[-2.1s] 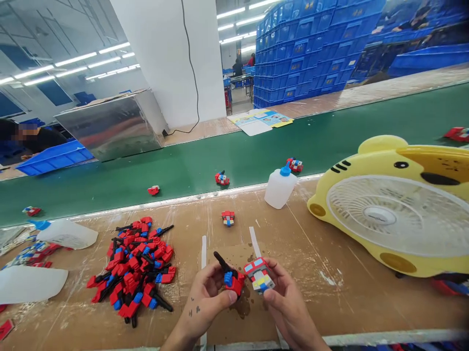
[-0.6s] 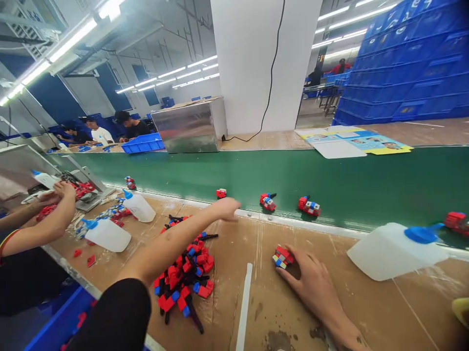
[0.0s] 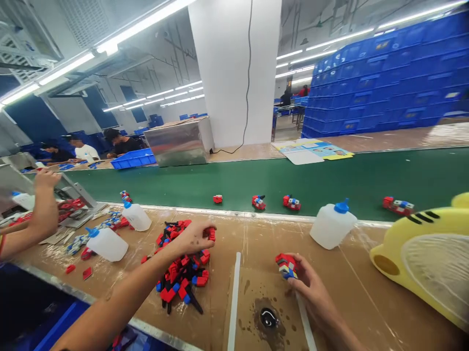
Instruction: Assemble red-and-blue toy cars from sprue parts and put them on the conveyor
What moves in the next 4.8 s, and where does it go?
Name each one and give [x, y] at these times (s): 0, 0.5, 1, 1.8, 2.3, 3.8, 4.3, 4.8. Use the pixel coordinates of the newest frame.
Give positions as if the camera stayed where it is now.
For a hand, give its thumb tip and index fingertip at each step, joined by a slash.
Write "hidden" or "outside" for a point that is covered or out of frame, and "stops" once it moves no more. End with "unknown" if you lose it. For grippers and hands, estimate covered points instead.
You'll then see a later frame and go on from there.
red toy truck body: [287, 266] [313, 307] [316, 327] [297, 302] [263, 242] [290, 200] stops
red-and-blue toy arm with black barrel: [210, 234] [241, 275] [272, 322] [271, 291] [254, 232] [291, 198] stops
red toy truck body: [218, 199] [218, 199] [218, 199] [218, 199] [218, 199] hidden [311, 312] [321, 323]
left hand: [211, 246]/[215, 239] [230, 281]/[235, 278] [263, 322]/[280, 335] [274, 306]/[271, 282] [273, 244]/[263, 233] [204, 251]/[208, 244] [218, 266]/[228, 263] [218, 250]/[221, 250]
right hand: [287, 273]/[283, 256] [335, 316]/[307, 287] [333, 347]/[307, 300] [299, 323]/[300, 295] [264, 257]/[268, 238] unknown

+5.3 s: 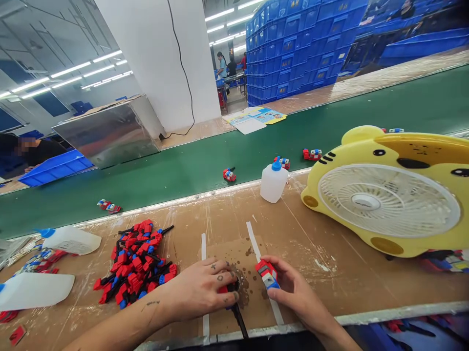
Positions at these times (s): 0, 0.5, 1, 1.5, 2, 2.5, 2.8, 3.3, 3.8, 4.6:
red toy truck body: [267, 275] [267, 276] [255, 280] [233, 223] [239, 193] [243, 175] stops
red-and-blue toy arm with black barrel: [230, 294] [233, 295] [237, 277] [225, 210] [228, 177] [245, 171] stops
red toy truck body: [114, 209] [114, 209] [114, 209] [114, 209] [114, 209] [114, 209] [124, 206] [156, 201] [258, 260] [271, 265]
red-and-blue toy arm with black barrel: hidden hidden hidden hidden hidden [165, 232] [179, 239] [183, 234] [194, 252] [224, 270]
left hand: [230, 297]/[237, 297] [227, 293]/[238, 295] [229, 288]/[230, 265] [231, 218]/[219, 204] [227, 179]/[223, 175] [166, 238]/[164, 236] [172, 246]/[182, 239] [177, 238]/[183, 233] [197, 263]/[206, 248] [215, 268]/[215, 261]
right hand: [270, 289]/[261, 259] [271, 287]/[264, 255] [247, 295]/[246, 261] [225, 244]/[229, 221] [232, 240]/[234, 230] unknown

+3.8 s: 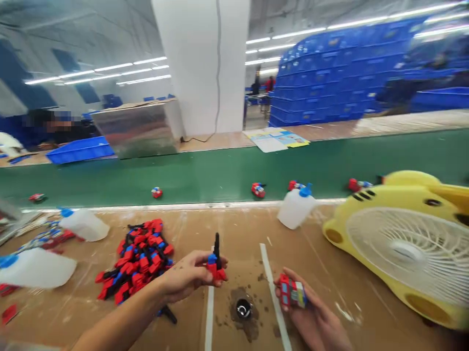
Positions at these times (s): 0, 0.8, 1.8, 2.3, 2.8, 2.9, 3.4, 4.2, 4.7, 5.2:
red toy truck body: [291, 292] [308, 303] [291, 286] [298, 293] [307, 302] [309, 304] [323, 313] [283, 301] [227, 226] [216, 207]
red-and-blue toy arm with black barrel: [215, 264] [284, 287] [244, 251] [216, 261] [247, 285] [256, 302] [286, 324] [272, 292] [222, 216] [202, 174]
red toy truck body: [157, 193] [157, 193] [157, 193] [157, 193] [157, 193] [157, 193] [157, 193] [157, 193] [157, 193] [215, 194]
left hand: [218, 277]/[226, 264] [233, 287]/[232, 279] [235, 266]/[238, 265] [213, 267]/[216, 253] [233, 288]/[245, 275] [237, 303]/[254, 294] [248, 325]/[260, 328] [252, 310]/[250, 282] [235, 227]/[221, 211] [207, 184]/[203, 183]
right hand: [309, 285]/[286, 271] [303, 322]/[287, 288] [292, 286]/[288, 275] unknown

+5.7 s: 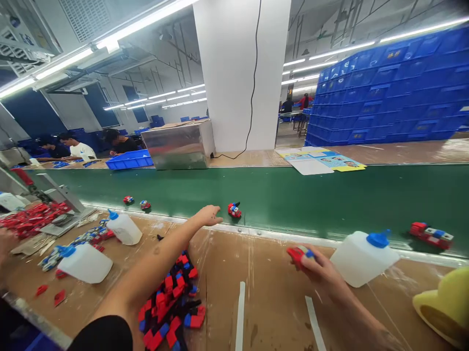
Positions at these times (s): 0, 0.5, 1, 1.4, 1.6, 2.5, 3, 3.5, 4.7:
red toy truck body: [300, 255] [320, 311] outside outside outside outside outside outside [267, 216]
red-and-blue toy arm with black barrel: hidden hidden [209, 279] [232, 312] [232, 312] outside outside [267, 328] [270, 212]
left hand: [223, 223]/[222, 217] [199, 292]/[200, 289] [217, 295]/[211, 303] [244, 305]/[245, 289] [247, 333]/[240, 319] outside outside outside/[287, 329] [230, 250]/[228, 238]

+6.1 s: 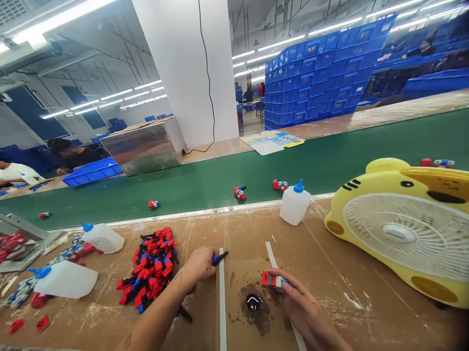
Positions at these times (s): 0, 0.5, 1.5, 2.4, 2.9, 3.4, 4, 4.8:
red toy truck body: [273, 280] [293, 293] [280, 303] [249, 257] [251, 215] [252, 194] stops
red-and-blue toy arm with black barrel: [216, 258] [215, 253] [241, 311] [240, 246] [242, 191] [254, 191] stops
red toy truck body: [153, 205] [153, 205] [153, 205] [153, 205] [153, 205] [153, 205] [199, 218] [305, 287]
left hand: [211, 267]/[214, 261] [223, 252]/[227, 248] [253, 311]/[265, 300] [259, 249]/[245, 231] [241, 196]/[237, 191] [178, 221]/[174, 223] [171, 226]/[168, 228] [213, 261]/[217, 255]
right hand: [285, 281]/[270, 272] [311, 307]/[290, 278] [283, 312]/[283, 282] [253, 257]/[252, 236] unknown

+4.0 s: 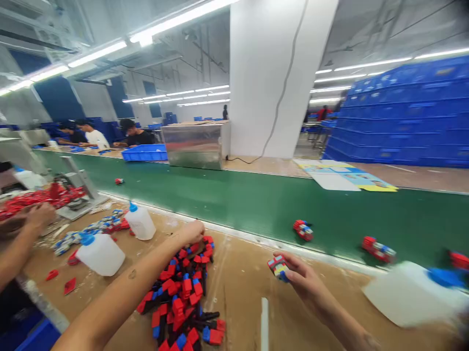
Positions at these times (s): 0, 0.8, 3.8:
red toy truck body: [279, 267] outside [311, 239]
red-and-blue toy arm with black barrel: hidden [261, 309] [293, 224]
left hand: [205, 237]/[201, 238] [255, 315]/[259, 307] [298, 239]/[286, 227]
right hand: [279, 265]/[270, 253] outside [341, 317]/[351, 316]

